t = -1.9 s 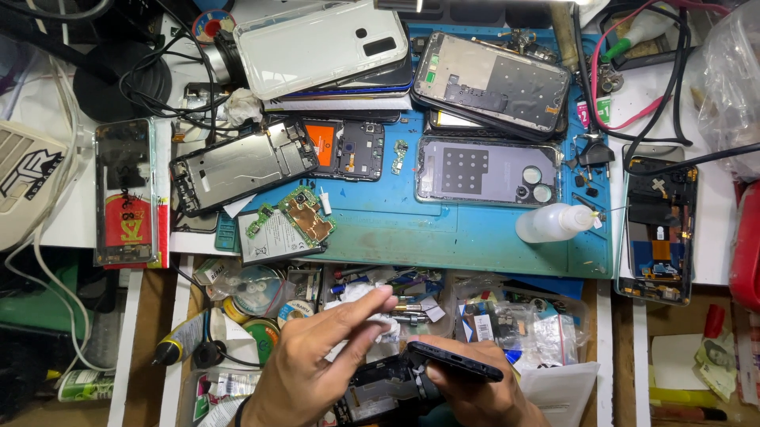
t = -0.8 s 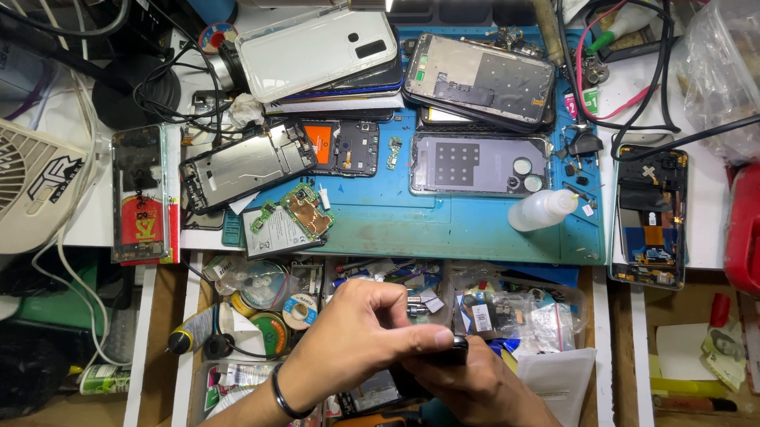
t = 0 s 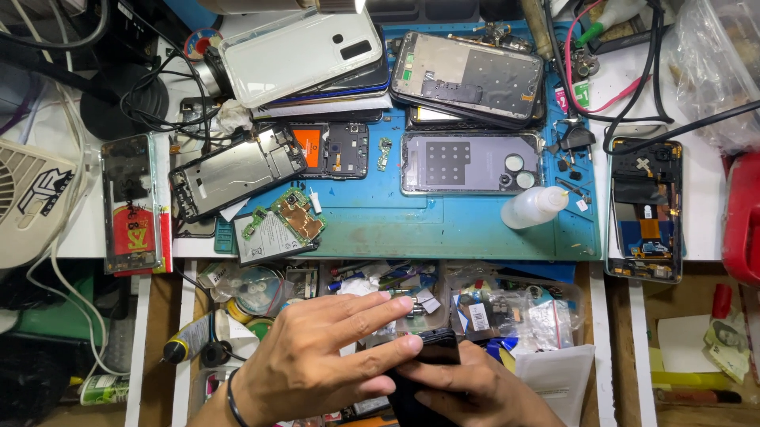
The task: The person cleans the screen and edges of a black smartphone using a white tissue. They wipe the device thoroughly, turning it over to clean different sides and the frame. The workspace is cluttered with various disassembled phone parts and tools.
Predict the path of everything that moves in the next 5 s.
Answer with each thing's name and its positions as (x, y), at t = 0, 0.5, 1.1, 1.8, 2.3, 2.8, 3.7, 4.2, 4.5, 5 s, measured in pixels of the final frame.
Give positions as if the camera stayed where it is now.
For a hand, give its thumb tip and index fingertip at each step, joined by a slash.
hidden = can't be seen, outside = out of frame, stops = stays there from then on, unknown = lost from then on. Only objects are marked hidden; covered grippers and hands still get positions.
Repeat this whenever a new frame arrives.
black smartphone: (427, 370) (420, 378) (424, 373) (419, 376) (430, 366) (437, 338) (438, 332) (433, 327) (423, 332) (438, 348)
left hand: (391, 388)/(415, 343) (388, 307)/(382, 265) (404, 343)/(418, 344) (418, 289)/(407, 342) (339, 295)/(360, 268) (404, 335)/(416, 316) (393, 317)/(400, 305) (406, 333)/(398, 305) (410, 345)/(391, 303) (361, 312)/(372, 261)
right hand: (418, 395)/(396, 363) (418, 394)/(398, 367) (417, 388)/(398, 369) (414, 391)/(392, 375) (425, 380)/(416, 363) (422, 355)/(413, 344) (431, 352)/(417, 348) (452, 380)/(448, 339) (456, 376)/(451, 331) (447, 356)/(437, 306)

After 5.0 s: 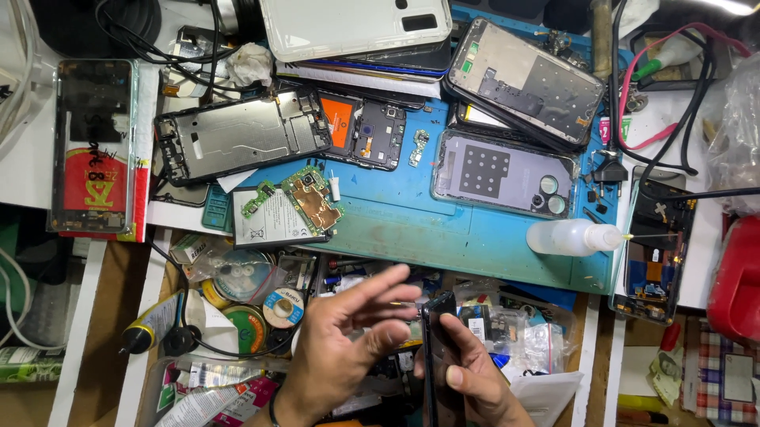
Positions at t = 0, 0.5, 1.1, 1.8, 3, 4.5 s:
black smartphone: (442, 362) (453, 369) (485, 347) (492, 352) (494, 356) (467, 403)
white tissue: (360, 300) (360, 300) (360, 300) (362, 392) outside (434, 249)
left hand: (405, 334)/(404, 268) (372, 307)/(373, 297) (363, 332)/(359, 360) (384, 419)/(394, 394) outside (477, 242)/(470, 236)
right hand: (453, 373)/(444, 316) (460, 358)/(457, 295) (504, 337)/(516, 273) (509, 340)/(520, 274) (510, 347)/(524, 278) (475, 390)/(475, 311)

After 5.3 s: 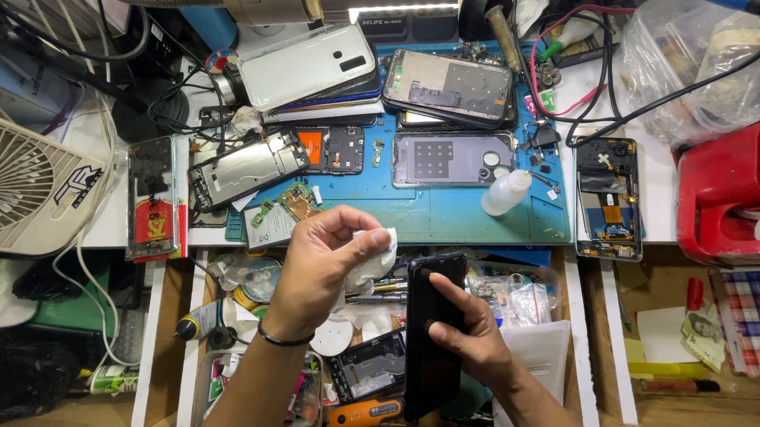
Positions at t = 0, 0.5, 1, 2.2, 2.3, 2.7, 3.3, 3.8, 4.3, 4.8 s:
black smartphone: (433, 334) (439, 331) (434, 332) (452, 333) (455, 332) (454, 324) (461, 305) (468, 295) (422, 346) (419, 364)
white tissue: (374, 256) (386, 274) (393, 287) (367, 288) (378, 293) (427, 241) (433, 295) (415, 379) (345, 285) (363, 309)
left hand: (388, 237)/(381, 235) (395, 261)/(393, 252) (416, 277)/(400, 274) (372, 264)/(371, 269) (393, 276)/(389, 261) (419, 246)/(424, 232) (422, 318)/(447, 310) (417, 398)/(423, 391) (346, 277)/(365, 280) (387, 332)/(362, 334)
right hand: (434, 330)/(434, 279) (440, 322)/(441, 267) (434, 330)/(433, 280) (453, 318)/(453, 262) (460, 317)/(455, 260) (458, 305)/(459, 251) (468, 290)/(476, 236) (477, 281)/(490, 229) (419, 349)/(396, 312) (444, 379)/(399, 327)

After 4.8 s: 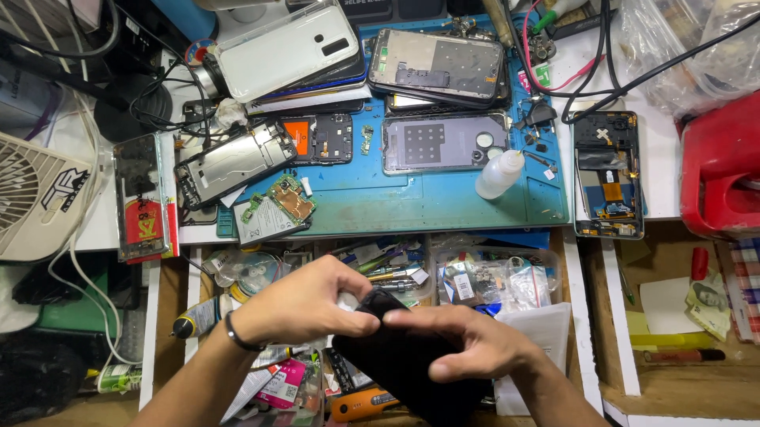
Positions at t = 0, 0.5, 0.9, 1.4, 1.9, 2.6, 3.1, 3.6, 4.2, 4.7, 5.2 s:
black smartphone: (410, 356) (434, 253) (456, 262) (449, 273) (429, 304) (418, 327) (444, 313) (451, 281) (447, 280) stops
white tissue: (348, 304) (372, 314) (390, 347) (337, 354) (372, 337) (363, 260) (318, 289) stops
left hand: (377, 325)/(351, 328) (406, 297)/(402, 292) (419, 365)/(414, 319) (371, 369)/(368, 349) (406, 322)/(395, 321) (390, 238)/(376, 238) (370, 260)/(368, 232) (416, 413)/(414, 337) (430, 349)/(418, 250) (415, 336)/(406, 276) (405, 329)/(383, 259)
right hand: (433, 371)/(389, 320) (430, 289)/(500, 213) (446, 284)/(500, 207) (442, 300)/(489, 213) (424, 337)/(450, 244) (417, 360)/(424, 263) (447, 338)/(458, 236) (447, 312)/(486, 223) (439, 318)/(476, 229) (442, 321)/(484, 232) (440, 322)/(483, 231)

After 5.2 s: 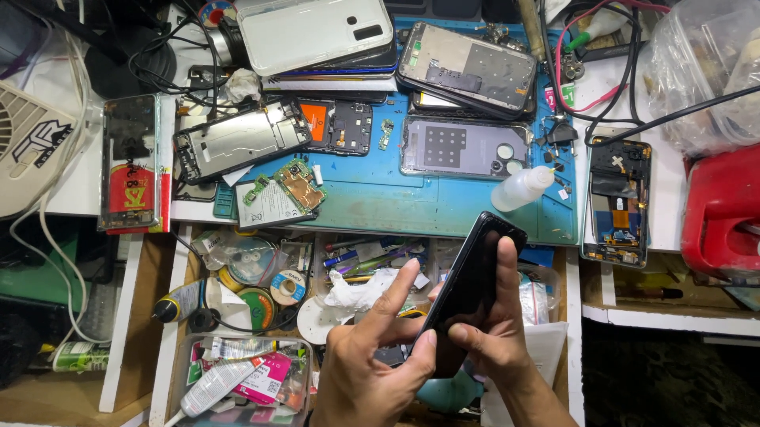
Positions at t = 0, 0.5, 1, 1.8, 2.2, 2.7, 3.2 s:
black smartphone: (468, 293) (444, 311) (429, 316) (417, 321) (412, 325) (410, 337) (400, 346)
left hand: (427, 338)/(413, 262) (434, 295)/(419, 232) (413, 300)/(415, 263) (397, 306)/(409, 281) (393, 299)/(404, 284) (387, 318)/(379, 289) (374, 325)/(388, 255)
right hand: (455, 332)/(506, 244) (432, 351)/(471, 268) (416, 348)/(441, 287) (407, 352)/(419, 310) (404, 355)/(411, 313) (410, 380)/(409, 314) (401, 379)/(393, 320)

